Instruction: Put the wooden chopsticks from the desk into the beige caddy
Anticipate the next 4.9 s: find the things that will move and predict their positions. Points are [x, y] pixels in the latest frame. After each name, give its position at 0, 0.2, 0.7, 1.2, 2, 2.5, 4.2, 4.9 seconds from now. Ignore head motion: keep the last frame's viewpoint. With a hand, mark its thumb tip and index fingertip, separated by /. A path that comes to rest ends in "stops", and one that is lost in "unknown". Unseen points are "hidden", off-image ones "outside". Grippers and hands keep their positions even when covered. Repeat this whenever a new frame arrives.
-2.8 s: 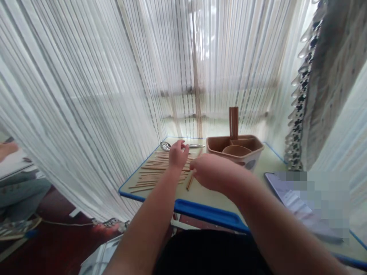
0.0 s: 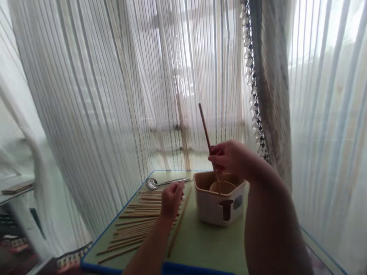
dark brown wooden chopstick: [210, 149] [219, 131] [237, 127] [259, 124] [223, 153] [217, 162] stops
left hand: [183, 182]/[183, 189] [193, 182]/[192, 180] [226, 172]/[226, 172] [219, 172]/[213, 161] [215, 177]/[212, 167] [216, 178]/[212, 168] [174, 176]/[172, 174] [187, 208]/[184, 212]
right hand: [207, 155]/[209, 157] [214, 150]/[217, 151] [226, 143]/[228, 147] [243, 133]/[242, 136] [227, 169]/[225, 167] [223, 170]/[218, 168] [219, 165]/[221, 158] [187, 198]/[181, 189]

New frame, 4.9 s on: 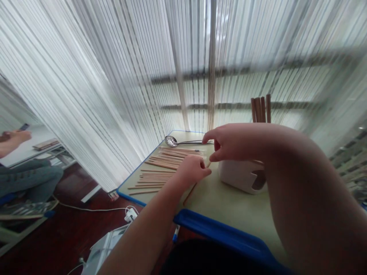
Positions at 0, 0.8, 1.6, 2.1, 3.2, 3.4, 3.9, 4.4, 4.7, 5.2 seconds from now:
dark brown wooden chopstick: [197, 182] [163, 143] [304, 66] [275, 91] [279, 111] [276, 117] hidden hidden hidden hidden
left hand: [208, 169]/[204, 173] [188, 144]/[192, 157] [319, 59]/[311, 59] [290, 75]/[284, 72] [281, 98]/[278, 96] [280, 102]/[276, 101] [250, 98]/[237, 83] [172, 172]/[171, 165] [171, 175]/[173, 167] [175, 177]/[175, 172]
right hand: [213, 160]/[205, 149] [193, 139]/[193, 142] [299, 95]/[297, 108] [278, 116]/[272, 122] [271, 114]/[265, 119] [270, 123]/[265, 126] [320, 96]/[318, 90] [180, 184]/[183, 186] [185, 191]/[183, 189] [194, 189]/[193, 190]

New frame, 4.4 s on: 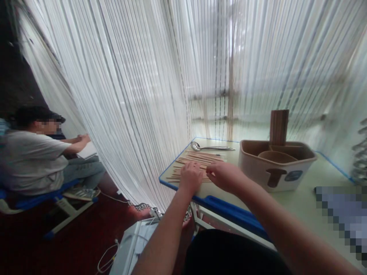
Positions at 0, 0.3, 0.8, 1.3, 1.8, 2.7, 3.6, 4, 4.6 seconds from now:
light bamboo chopstick: hidden hidden hidden [204, 170] [225, 163] [221, 156] [320, 129] [308, 124] [304, 132]
left hand: [201, 168]/[200, 163] [199, 170]/[200, 166] [203, 172]/[201, 169] [208, 177]/[205, 172] [197, 168]/[196, 171] [194, 158]/[197, 159] [264, 153]/[265, 147] [274, 155]/[273, 154] [270, 153]/[267, 156]
right hand: [209, 174]/[211, 177] [211, 183]/[208, 182] [217, 183]/[216, 184] [219, 171]/[219, 173] [248, 162]/[248, 160] [253, 159]/[250, 153] [284, 146]/[278, 148] [278, 148]/[272, 153] [298, 144]/[293, 143]

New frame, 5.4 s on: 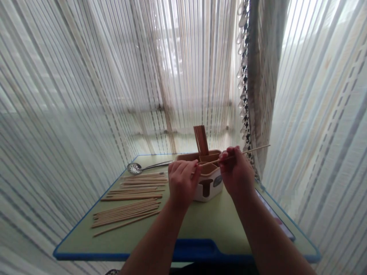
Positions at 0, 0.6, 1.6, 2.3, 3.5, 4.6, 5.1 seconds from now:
light bamboo chopstick: [232, 156] [233, 154] [232, 153] [204, 162] [208, 159] [185, 165] [185, 165]
left hand: [199, 167]/[198, 162] [199, 168]/[199, 164] [181, 164]/[187, 157] [183, 164]/[186, 161] [182, 167]/[187, 162] [128, 208]/[134, 196] [137, 215]/[140, 210]
right hand: [237, 145]/[229, 150] [237, 146]/[225, 146] [235, 149]/[226, 151] [202, 163]/[201, 162] [206, 159]/[205, 156] [194, 178]/[190, 169] [157, 221]/[155, 221]

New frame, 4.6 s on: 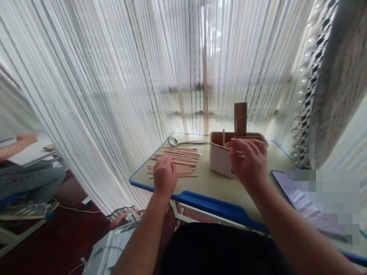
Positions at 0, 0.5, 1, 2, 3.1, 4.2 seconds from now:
light bamboo chopstick: [224, 141] [224, 141] [224, 141] [224, 141] [217, 133] [212, 134]
light bamboo chopstick: hidden hidden [184, 176] [208, 162] [297, 140] [225, 131]
left hand: [172, 165]/[176, 158] [177, 172]/[179, 170] [186, 176]/[184, 174] [202, 163]/[205, 156] [216, 130]/[218, 133] [213, 136]/[214, 135]
right hand: [232, 152]/[230, 143] [192, 180]/[190, 180] [201, 177]/[196, 172] [211, 165]/[206, 163] [301, 139]/[288, 141] [221, 129]/[224, 135]

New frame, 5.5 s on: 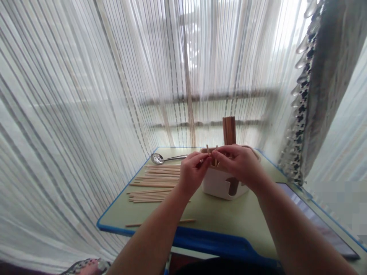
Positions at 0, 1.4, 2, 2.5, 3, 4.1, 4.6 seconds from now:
light bamboo chopstick: [209, 154] [201, 154] [198, 151] [206, 154] [208, 153] [212, 158] [214, 158]
light bamboo chopstick: [217, 156] [240, 141] [238, 138] [237, 136] [238, 164] [217, 157] [219, 157]
left hand: [211, 159]/[212, 157] [201, 154]/[201, 154] [198, 150]/[198, 151] [208, 155]/[205, 155] [210, 158]/[206, 156] [214, 162]/[211, 160] [211, 163]/[210, 158]
right hand: [214, 153]/[213, 155] [265, 138]/[274, 125] unknown

